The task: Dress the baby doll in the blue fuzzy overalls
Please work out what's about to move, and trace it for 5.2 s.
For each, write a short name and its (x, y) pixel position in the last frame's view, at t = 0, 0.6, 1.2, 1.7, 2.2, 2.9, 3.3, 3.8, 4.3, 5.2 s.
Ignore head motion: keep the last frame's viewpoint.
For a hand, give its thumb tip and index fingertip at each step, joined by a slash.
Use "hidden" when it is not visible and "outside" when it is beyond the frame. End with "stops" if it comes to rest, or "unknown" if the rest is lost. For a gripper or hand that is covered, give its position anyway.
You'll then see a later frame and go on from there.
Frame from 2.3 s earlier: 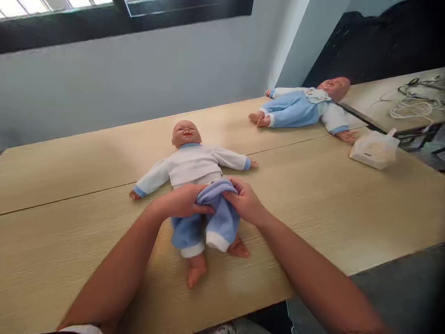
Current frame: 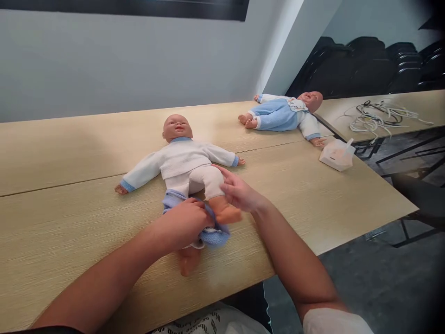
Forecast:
blue fuzzy overalls: (202, 225) (194, 231) (193, 226) (202, 207) (201, 200) (203, 192) (206, 198) stops
left hand: (202, 236)/(206, 236) (194, 219)/(196, 211) (185, 215)/(163, 208) (197, 221)/(202, 215) (198, 218)/(189, 200) (221, 239)/(224, 230) (187, 203)/(182, 190) (176, 191)/(180, 192) unknown
right hand: (219, 183)/(210, 168) (199, 199)/(208, 176) (204, 189)/(222, 189) (205, 191)/(220, 189) unknown

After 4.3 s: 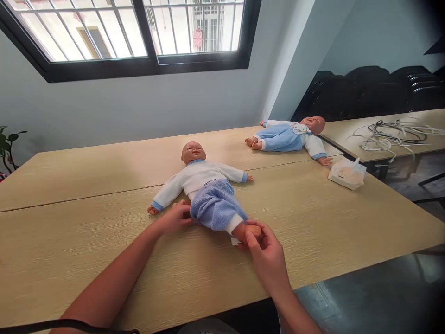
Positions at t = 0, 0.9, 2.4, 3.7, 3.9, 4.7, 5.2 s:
blue fuzzy overalls: (214, 209) (215, 208) (202, 214) (201, 217) stops
right hand: (246, 229)/(245, 223) (199, 284)/(194, 276) (220, 208)/(218, 205) (215, 223)/(226, 202) (214, 202)/(215, 188) (207, 198)/(206, 197) (203, 187)/(196, 175)

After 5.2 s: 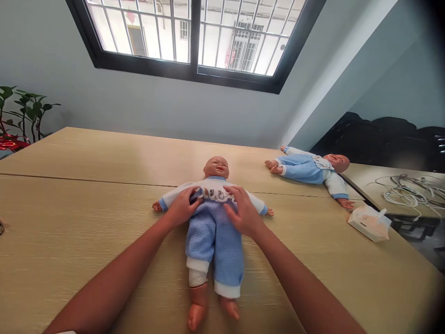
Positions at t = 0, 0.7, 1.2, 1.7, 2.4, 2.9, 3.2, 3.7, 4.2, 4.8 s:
baby doll in white sweater: (216, 191) (216, 191) (216, 191) (217, 193) (225, 199) stops
blue fuzzy overalls: (215, 235) (214, 234) (215, 234) (213, 231) (214, 234) (214, 241) (212, 243) (214, 242) (218, 241) (223, 237)
left hand: (202, 198)/(200, 189) (191, 196)/(191, 197) (189, 201)/(190, 199) (185, 202)/(184, 201) (186, 206)/(184, 204) (188, 201)/(184, 201) (188, 199)/(182, 199) (189, 201)/(189, 209) (200, 216)/(198, 202) (172, 198)/(174, 196)
right hand: (225, 202)/(221, 188) (204, 201)/(203, 188) (196, 197)/(199, 197) (180, 192)/(167, 183) (210, 188)/(194, 189) (198, 197)/(190, 202) (185, 201)/(187, 201) (192, 201)/(197, 207) (199, 192)/(205, 199) (214, 173)/(217, 179)

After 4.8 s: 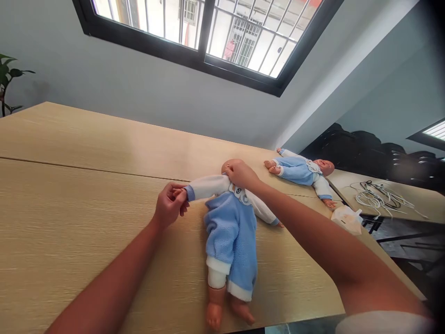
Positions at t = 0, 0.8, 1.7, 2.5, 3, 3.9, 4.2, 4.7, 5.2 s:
baby doll in white sweater: (233, 197) (228, 199) (233, 199) (233, 199) (233, 199) (234, 198) (242, 200) (243, 201) (246, 201)
blue fuzzy overalls: (232, 233) (246, 234) (265, 233) (263, 239) (262, 239) (265, 239) (267, 239) (275, 238) (279, 239)
left hand: (188, 193)/(187, 191) (182, 191)/(179, 191) (259, 205)/(261, 200) (252, 199)/(254, 199) (252, 201)/(250, 200) (252, 192)/(253, 193) (254, 194)/(254, 195) (255, 188)/(253, 188) (256, 194)/(259, 195)
right hand: (225, 170)/(226, 176) (254, 206)/(249, 209) (265, 211)/(256, 205) (259, 212)/(260, 206) (259, 212)/(261, 211) (283, 220)/(279, 212) (284, 198)/(285, 184) (270, 198)/(257, 196) (278, 196)/(269, 200)

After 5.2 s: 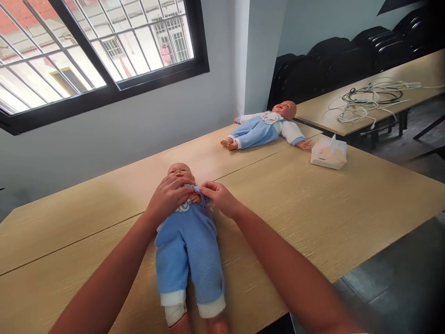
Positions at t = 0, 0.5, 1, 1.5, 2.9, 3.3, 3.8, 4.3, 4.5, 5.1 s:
baby doll in white sweater: (183, 206) (187, 206) (188, 207) (189, 209) (187, 209) (189, 214) (192, 211) (191, 212) (190, 213) (188, 217)
blue fuzzy overalls: (188, 244) (192, 245) (194, 245) (190, 258) (179, 260) (179, 260) (179, 260) (177, 260) (180, 256) (175, 267)
left hand: (190, 192)/(195, 192) (196, 208)/(197, 204) (203, 207)/(205, 199) (196, 237)/(206, 234) (185, 218)/(187, 204) (217, 233)/(222, 228) (162, 273)/(165, 267) (146, 294)/(149, 284) (145, 297)/(150, 292) outside
right hand: (198, 187)/(199, 194) (203, 187)/(207, 193) (206, 190)/(210, 198) (208, 182)/(209, 191) (212, 219)/(216, 221) (234, 208)/(232, 209) (235, 233)/(238, 220) (170, 242)/(157, 240) (172, 234)/(160, 231) (151, 261)/(155, 256)

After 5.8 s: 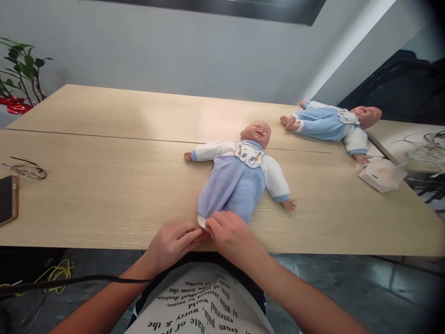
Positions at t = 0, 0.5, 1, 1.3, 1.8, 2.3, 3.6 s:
left hand: (195, 239)/(203, 232) (194, 237)/(195, 226) (193, 239)/(198, 233) (217, 250)/(227, 246) (236, 258)/(245, 254) (238, 258)/(245, 254) (197, 163)/(197, 157)
right hand: (212, 226)/(212, 233) (219, 222)/(217, 226) (233, 242)/(232, 240) (235, 239)/(234, 239) (281, 207)/(280, 203) (293, 198)/(286, 196) (205, 161)/(206, 161)

